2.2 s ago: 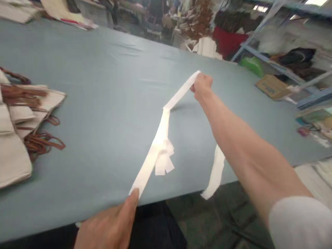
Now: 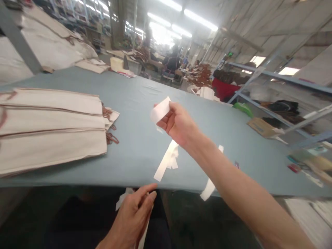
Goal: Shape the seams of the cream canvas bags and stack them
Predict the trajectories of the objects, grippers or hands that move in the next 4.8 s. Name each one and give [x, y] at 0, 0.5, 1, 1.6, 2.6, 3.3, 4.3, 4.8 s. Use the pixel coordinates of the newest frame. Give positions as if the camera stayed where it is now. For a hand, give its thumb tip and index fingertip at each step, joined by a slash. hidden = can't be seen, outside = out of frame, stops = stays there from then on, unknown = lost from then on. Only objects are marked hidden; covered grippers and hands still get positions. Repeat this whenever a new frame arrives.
white tape strip: [161, 111] [116, 248] outside [84, 242] outside outside outside outside
cream canvas bag with brown trim: [141, 228] outside outside outside outside outside outside outside
left hand: [155, 192]/[159, 187] outside/[136, 200] outside/[109, 248] outside outside outside outside outside
right hand: [166, 105]/[161, 102] [153, 206]/[148, 213] [141, 233]/[134, 243] outside outside outside outside outside

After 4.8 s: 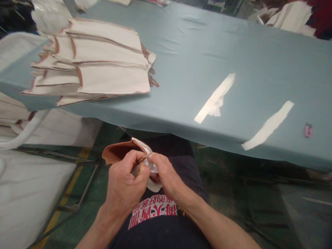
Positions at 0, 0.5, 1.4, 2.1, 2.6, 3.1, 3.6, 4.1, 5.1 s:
white tape strip: [152, 168] [149, 177] [151, 203] [155, 196] [151, 200] [147, 190] [155, 194] [161, 190] [154, 198]
cream canvas bag with brown trim: [135, 158] [142, 160] [151, 196] [153, 194] [150, 196] [151, 189] [158, 192] [168, 186] [165, 191]
left hand: [142, 163]/[147, 163] [140, 165]/[146, 169] [133, 171]/[148, 182] [136, 170]/[147, 171] [150, 169]/[134, 184] [144, 162]/[135, 182] [147, 173]/[149, 187] [153, 171]/[152, 185] [151, 181]/[141, 192]

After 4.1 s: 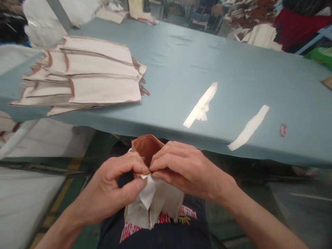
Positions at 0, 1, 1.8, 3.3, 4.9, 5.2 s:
white tape strip: [148, 192] [142, 200] [142, 191] [138, 196] [138, 205] [137, 205]
cream canvas bag with brown trim: [155, 187] [152, 193] [139, 182] [135, 184] [134, 192] [133, 189]
left hand: [142, 175]/[140, 188] [140, 184]/[130, 196] [131, 175]/[138, 181] [135, 178]/[138, 190] unknown
right hand: [151, 173]/[152, 177] [157, 168]/[153, 177] [148, 170]/[149, 176] [142, 176]/[142, 185] [135, 183]/[155, 193] [140, 189]/[152, 197]

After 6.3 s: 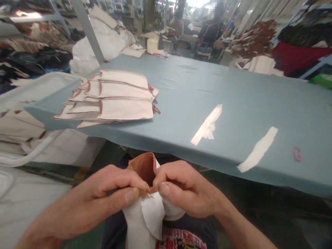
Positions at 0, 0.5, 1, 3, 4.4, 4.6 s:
white tape strip: [153, 214] [153, 207] [152, 205] hidden hidden hidden
cream canvas bag with brown trim: [146, 205] [146, 208] [153, 219] [16, 126] stops
cream canvas bag with brown trim: [127, 109] [127, 109] [127, 109] [127, 109] hidden [207, 176]
cream canvas bag with brown trim: [126, 92] [126, 92] [126, 92] [126, 92] [136, 96] [135, 96]
left hand: [139, 191]/[146, 204] [152, 178]/[123, 195] [153, 161]/[127, 177] [48, 82]/[46, 77] [99, 80]/[96, 76] unknown
right hand: [156, 189]/[161, 201] [155, 177]/[161, 190] [146, 171]/[157, 172] [143, 132]/[148, 137] unknown

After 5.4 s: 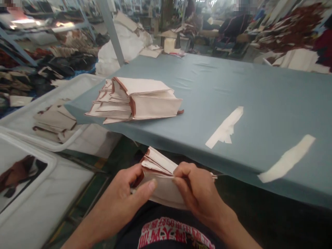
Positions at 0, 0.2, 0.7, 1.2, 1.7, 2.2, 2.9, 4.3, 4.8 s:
cream canvas bag with brown trim: [166, 180] [166, 185] [166, 179] [165, 177] [176, 189] [162, 193] [161, 189] [165, 206] [159, 208]
right hand: [178, 173]/[178, 181] [176, 183]/[178, 193] [173, 176]/[177, 183] [176, 190]/[176, 186] [177, 165]/[178, 167] [156, 189]/[161, 188] [162, 183]/[164, 184] [165, 186]/[161, 190] [152, 183]/[155, 185]

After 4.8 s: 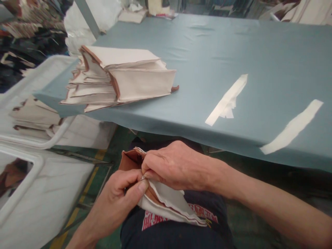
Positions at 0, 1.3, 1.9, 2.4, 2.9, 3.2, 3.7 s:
cream canvas bag with brown trim: [158, 194] [169, 178] [165, 178] [180, 162] [197, 146] [200, 142] [196, 145]
left hand: [147, 179]/[143, 201] [156, 158]/[161, 168] unknown
right hand: [146, 172]/[150, 173] [168, 171]/[169, 180] [168, 170]/[171, 177] [177, 171]/[183, 172] [223, 121]/[226, 119] [205, 121]/[209, 119] [217, 115]/[214, 123]

